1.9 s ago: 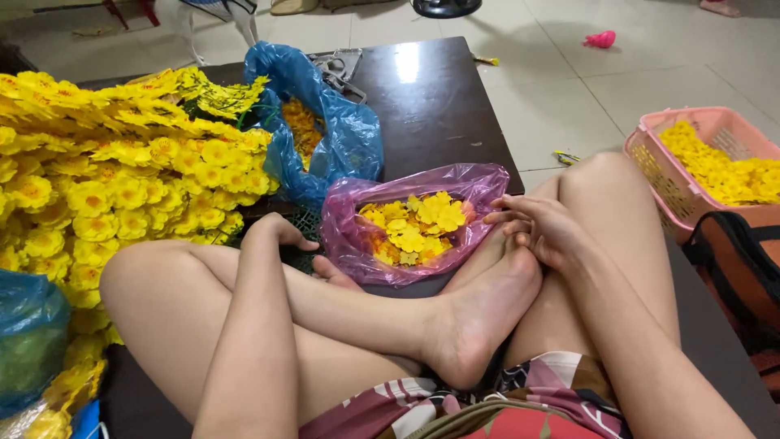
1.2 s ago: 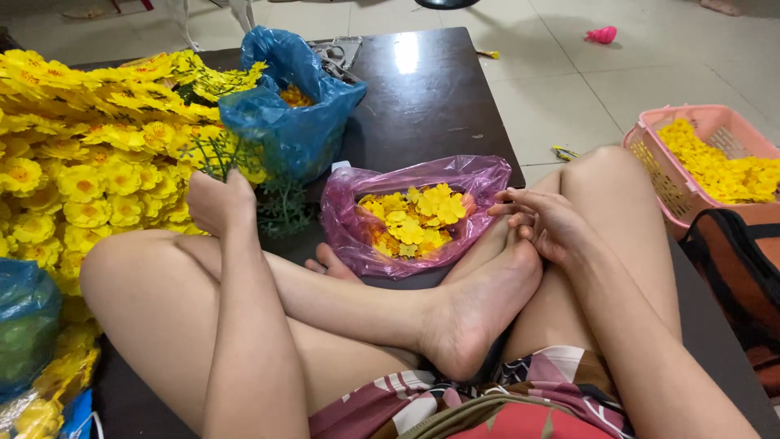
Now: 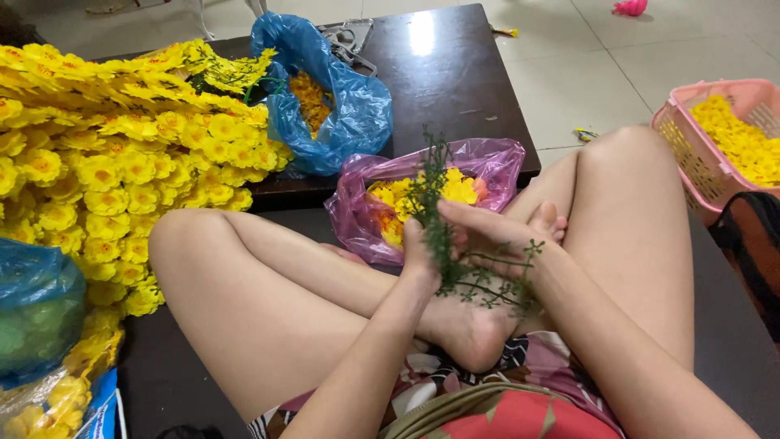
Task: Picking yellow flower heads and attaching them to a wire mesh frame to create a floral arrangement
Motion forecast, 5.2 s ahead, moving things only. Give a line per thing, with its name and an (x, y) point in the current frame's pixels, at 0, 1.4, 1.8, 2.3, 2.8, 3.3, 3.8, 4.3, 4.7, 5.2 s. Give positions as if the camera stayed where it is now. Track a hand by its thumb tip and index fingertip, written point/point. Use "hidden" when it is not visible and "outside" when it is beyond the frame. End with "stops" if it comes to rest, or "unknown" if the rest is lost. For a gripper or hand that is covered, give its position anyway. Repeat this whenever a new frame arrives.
bunch of green plastic stems: (433, 207) (365, 194) (419, 193) (392, 161) (298, 157) (297, 162) (291, 180) stops
green branched stem frame: (494, 278) (471, 199) (491, 255) (516, 201) (573, 199) (602, 189) (552, 216) (485, 218) (491, 214) (477, 222)
left hand: (441, 204)/(438, 221) (349, 163)/(351, 191) (404, 180)/(384, 188) (416, 191)/(423, 190) (324, 168)/(317, 161) (289, 169)/(268, 159) (277, 153)/(231, 143) (373, 172)/(420, 192) (422, 202)/(424, 210) (420, 218)/(420, 222)
right hand: (448, 209)/(431, 213) (476, 237)/(462, 250) (432, 276)/(428, 275) (463, 194)/(450, 188) (520, 147)/(491, 143) (513, 168)/(485, 174) (483, 172)/(443, 150) (437, 200)/(434, 208) (436, 201)/(432, 209) (516, 156)/(480, 172)

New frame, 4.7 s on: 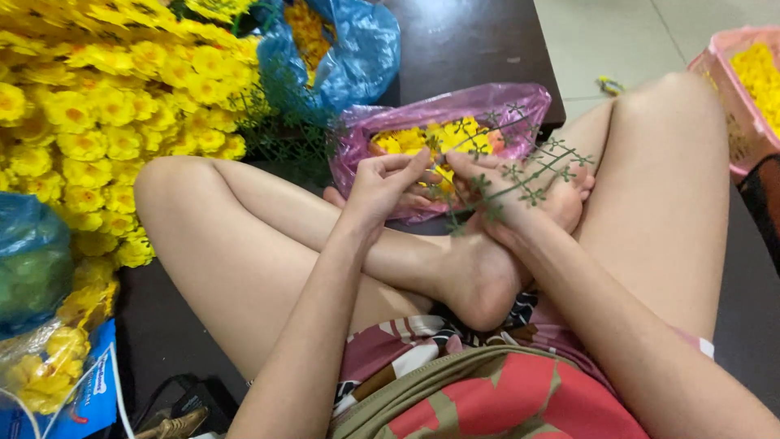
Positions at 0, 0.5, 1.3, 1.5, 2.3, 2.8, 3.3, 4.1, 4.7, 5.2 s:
green branched stem frame: (512, 168) (495, 176) (484, 278) (469, 285) stops
left hand: (432, 153)/(434, 162) (428, 172)/(427, 176) (525, 206)/(511, 206) (436, 148)/(434, 152) (414, 169)/(409, 153) (413, 148)/(403, 139) (408, 142)/(410, 143) (441, 145)/(433, 135) (449, 132)/(444, 124) (427, 137)/(424, 128)
right hand: (447, 153)/(443, 162) (546, 99)/(500, 119) (480, 119)/(480, 107) (444, 151)/(441, 153) (440, 145)/(443, 135) (430, 136)/(431, 127) (454, 129)/(454, 129) (449, 143)/(454, 146) (450, 138)/(459, 142) (437, 140)/(442, 142)

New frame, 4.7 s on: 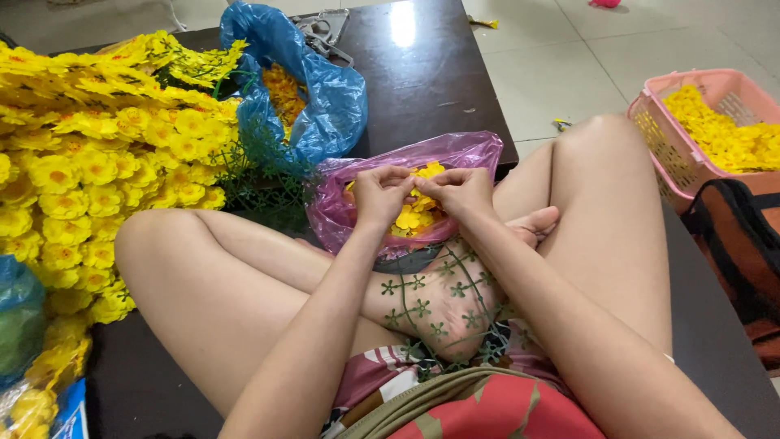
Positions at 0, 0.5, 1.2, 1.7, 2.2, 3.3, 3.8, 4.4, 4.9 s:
left hand: (415, 175)/(410, 168) (396, 179)/(394, 172) (413, 187)/(402, 178) (406, 196)/(403, 172) (401, 190)/(397, 163) (392, 179)/(388, 174) (394, 183)/(399, 177) (392, 185)/(401, 179) (416, 177)/(424, 168)
right hand: (415, 180)/(424, 183) (404, 182)/(409, 183) (414, 180)/(417, 182) (415, 191)/(415, 187) (406, 189)/(415, 186) (397, 192)/(404, 180) (396, 195)/(402, 186) (398, 192)/(405, 186) (416, 183)/(429, 179)

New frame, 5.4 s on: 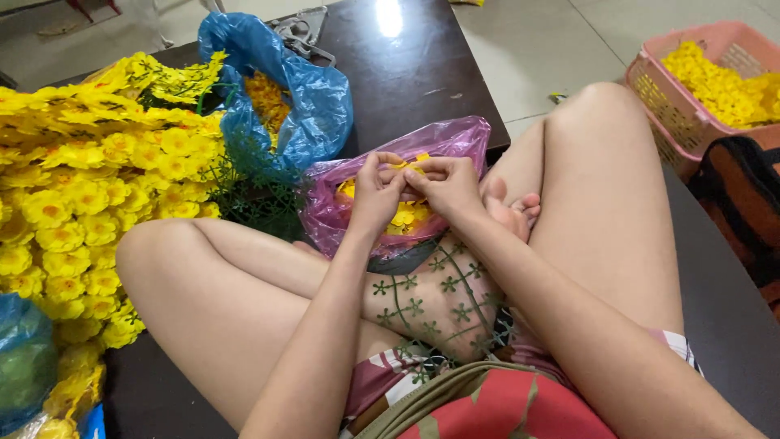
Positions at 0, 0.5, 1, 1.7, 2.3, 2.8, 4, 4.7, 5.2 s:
yellow flower head: hidden hidden hidden (409, 178) (413, 182) (405, 178) (390, 181) (396, 183) (403, 178)
left hand: (407, 171)/(403, 159) (409, 164)/(411, 157) (415, 166)/(410, 162) (397, 181)/(397, 178) (394, 179)/(398, 178) (385, 187)/(374, 181) (386, 171)/(385, 168) (390, 174)/(389, 167) (396, 172)/(395, 163)
right hand: (405, 170)/(408, 163) (409, 214)/(413, 200) (420, 186)/(423, 181) (393, 196)/(402, 167) (407, 197)/(414, 167) (397, 174)/(401, 157) (390, 191)/(391, 176) (389, 189)/(391, 176) (400, 184)/(412, 170)

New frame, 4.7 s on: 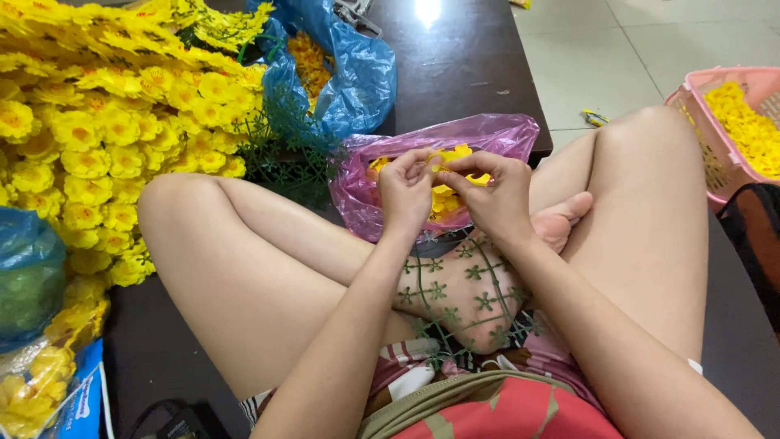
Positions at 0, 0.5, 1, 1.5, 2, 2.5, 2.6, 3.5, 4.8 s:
yellow flower head: (444, 168) (449, 164) (458, 159) (460, 162) (463, 160) (510, 144) (514, 141) (497, 149) (439, 167)
left hand: (437, 158)/(437, 151) (441, 158)/(442, 148) (447, 154)/(452, 145) (453, 152)/(463, 146) (457, 161)/(467, 150) (451, 178)/(463, 163) (426, 173)/(439, 160) (439, 181)/(430, 168) (427, 171)/(415, 171)
right hand: (438, 172)/(443, 160) (448, 169)/(462, 157) (444, 163)/(460, 149) (455, 159)/(457, 144) (460, 163)/(459, 151) (510, 145)/(510, 132) (511, 142)/(514, 130) (489, 138)/(497, 134) (434, 164)/(431, 151)

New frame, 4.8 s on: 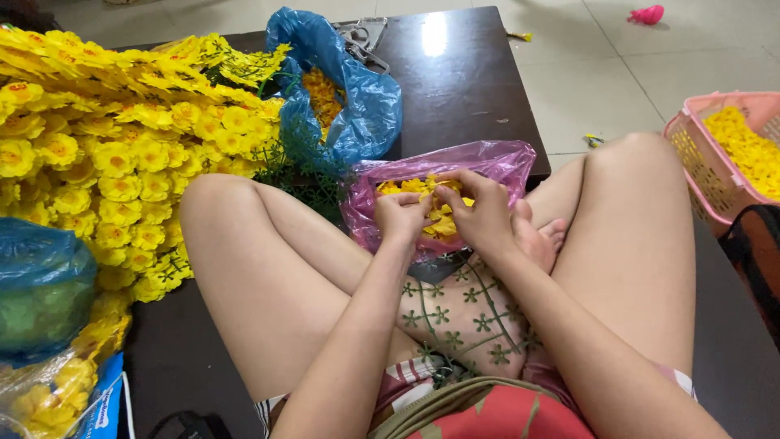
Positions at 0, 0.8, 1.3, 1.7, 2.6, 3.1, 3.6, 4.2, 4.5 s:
green branched stem frame: (461, 315) (461, 315) (461, 315) (461, 315) (461, 315) (468, 305) (461, 290) stops
yellow flower head: (441, 190) (439, 197) (443, 200) (449, 192) (446, 194) (472, 198) (466, 207) (452, 213) (457, 213)
left hand: (431, 194)/(420, 194) (431, 193)/(430, 185) (439, 191)/(435, 189) (439, 189)/(444, 190) (432, 189)/(435, 191) (481, 238)/(469, 229) (452, 215)/(451, 211) (453, 202)/(450, 193) (456, 202)/(455, 193)
right hand: (436, 187)/(433, 176) (434, 203)/(443, 191) (438, 204)/(446, 193) (439, 202)/(453, 187) (439, 195)/(455, 180) (466, 201)/(472, 187) (464, 217)/(473, 199) (457, 219)/(462, 207) (455, 217)/(461, 209)

